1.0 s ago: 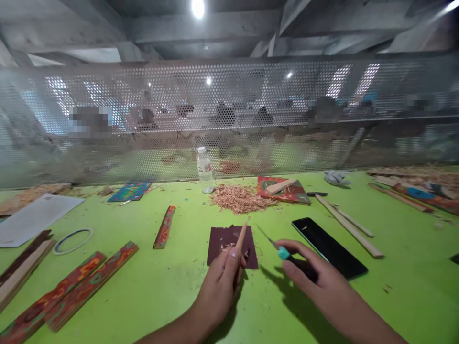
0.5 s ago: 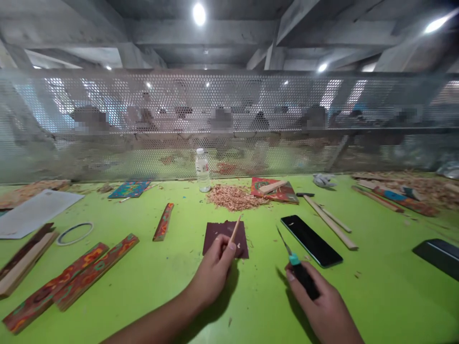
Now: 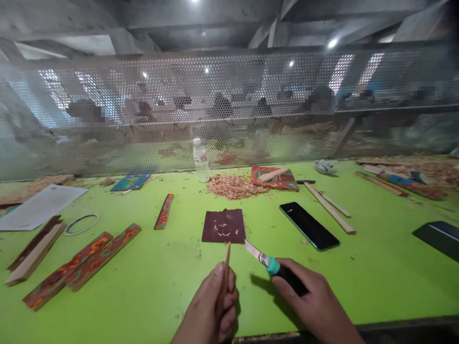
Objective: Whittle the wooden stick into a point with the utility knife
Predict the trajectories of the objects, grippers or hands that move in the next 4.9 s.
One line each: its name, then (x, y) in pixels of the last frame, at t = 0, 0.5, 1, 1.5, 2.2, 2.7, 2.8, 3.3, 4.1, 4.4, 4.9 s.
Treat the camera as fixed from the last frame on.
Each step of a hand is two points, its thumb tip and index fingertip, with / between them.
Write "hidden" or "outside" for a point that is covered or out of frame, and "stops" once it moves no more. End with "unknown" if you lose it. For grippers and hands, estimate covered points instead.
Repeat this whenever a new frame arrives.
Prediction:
tapered wooden stick: (224, 282) (207, 297) (208, 303) (230, 298) (234, 299) (232, 299) (232, 299) (235, 301) (226, 296) (217, 307) (213, 306)
black and teal utility knife: (283, 272) (281, 273) (281, 273) (274, 286) (269, 291) (275, 279) (270, 287) (269, 292) (280, 277) stops
left hand: (227, 262)/(231, 285) (207, 256)/(211, 295) (212, 263)/(217, 292) (248, 289)/(245, 286) (250, 283)/(251, 302) (253, 284)/(244, 303) (254, 285)/(248, 299) (252, 288)/(252, 304) (238, 276)/(247, 303) (226, 269)/(239, 298) (213, 265)/(229, 283)
right hand: (272, 274)/(270, 268) (271, 277)/(270, 269) (271, 277)/(269, 268) (265, 293)/(259, 274) (264, 300)/(258, 274) (270, 287)/(264, 266) (264, 294)/(259, 272) (263, 301)/(257, 278) (274, 283)/(269, 263) (272, 281)/(267, 265) (271, 279)/(267, 265)

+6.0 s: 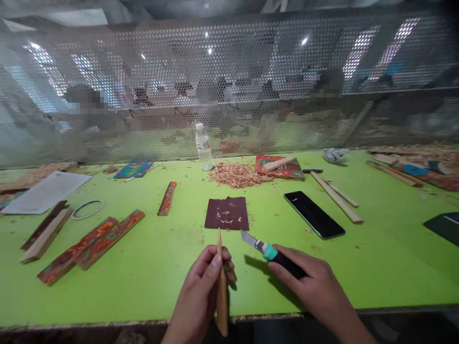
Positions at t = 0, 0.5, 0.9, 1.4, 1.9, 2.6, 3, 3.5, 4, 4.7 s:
tapered wooden stick: (222, 284) (224, 237) (226, 229) (220, 239) (204, 266) (209, 267) (214, 264) (216, 263) (225, 272) (214, 247)
left hand: (222, 253)/(226, 259) (229, 228)/(221, 234) (216, 216)/(221, 211) (207, 216)/(209, 213) (204, 234)/(213, 231) (212, 238)/(221, 234) (215, 239)/(226, 235) (216, 238)/(225, 236) (229, 259)/(230, 248) (202, 243)/(202, 240)

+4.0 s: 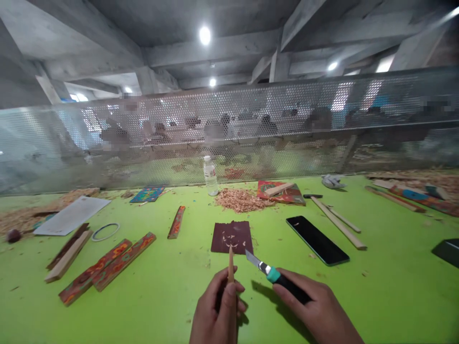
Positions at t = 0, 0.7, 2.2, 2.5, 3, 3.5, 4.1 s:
tapered wooden stick: (232, 294) (221, 270) (225, 268) (219, 287) (211, 292) (220, 285) (232, 284)
left hand: (234, 279)/(236, 271) (209, 265)/(209, 262) (220, 268)/(212, 265) (216, 262)/(214, 261) (216, 264)/(221, 257) (221, 265)/(230, 267) (249, 287)/(246, 294)

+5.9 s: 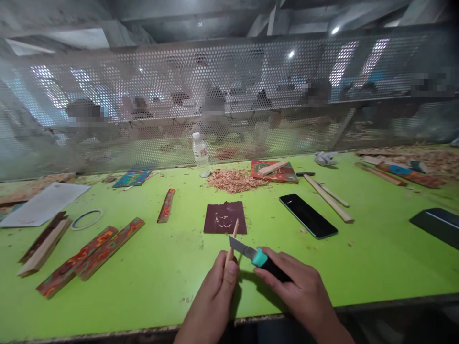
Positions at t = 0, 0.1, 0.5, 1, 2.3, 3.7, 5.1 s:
tapered wooden stick: (229, 262) (228, 263) (227, 268) (230, 268) (211, 267) (220, 260) (221, 261)
black and teal utility knife: (267, 265) (265, 263) (259, 270) (258, 280) (267, 250) (267, 255) (267, 255)
right hand: (260, 270)/(255, 250) (259, 268)/(255, 250) (250, 276)/(247, 261) (247, 288)/(244, 275) (261, 253)/(259, 242) (309, 211)/(311, 204) (317, 224)/(316, 221)

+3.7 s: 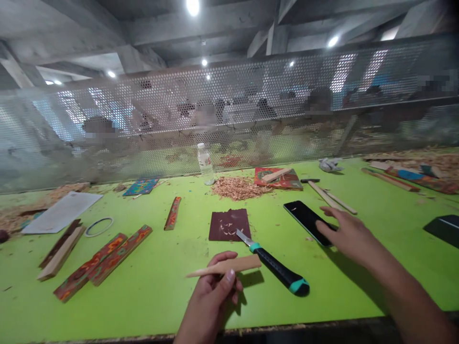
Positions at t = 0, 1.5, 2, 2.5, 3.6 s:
left hand: (235, 268)/(234, 257) (237, 273)/(239, 263) stops
right hand: (315, 219)/(317, 212) (326, 232)/(324, 229) (315, 221)/(324, 225) (313, 232)/(332, 231) (292, 203)/(308, 216)

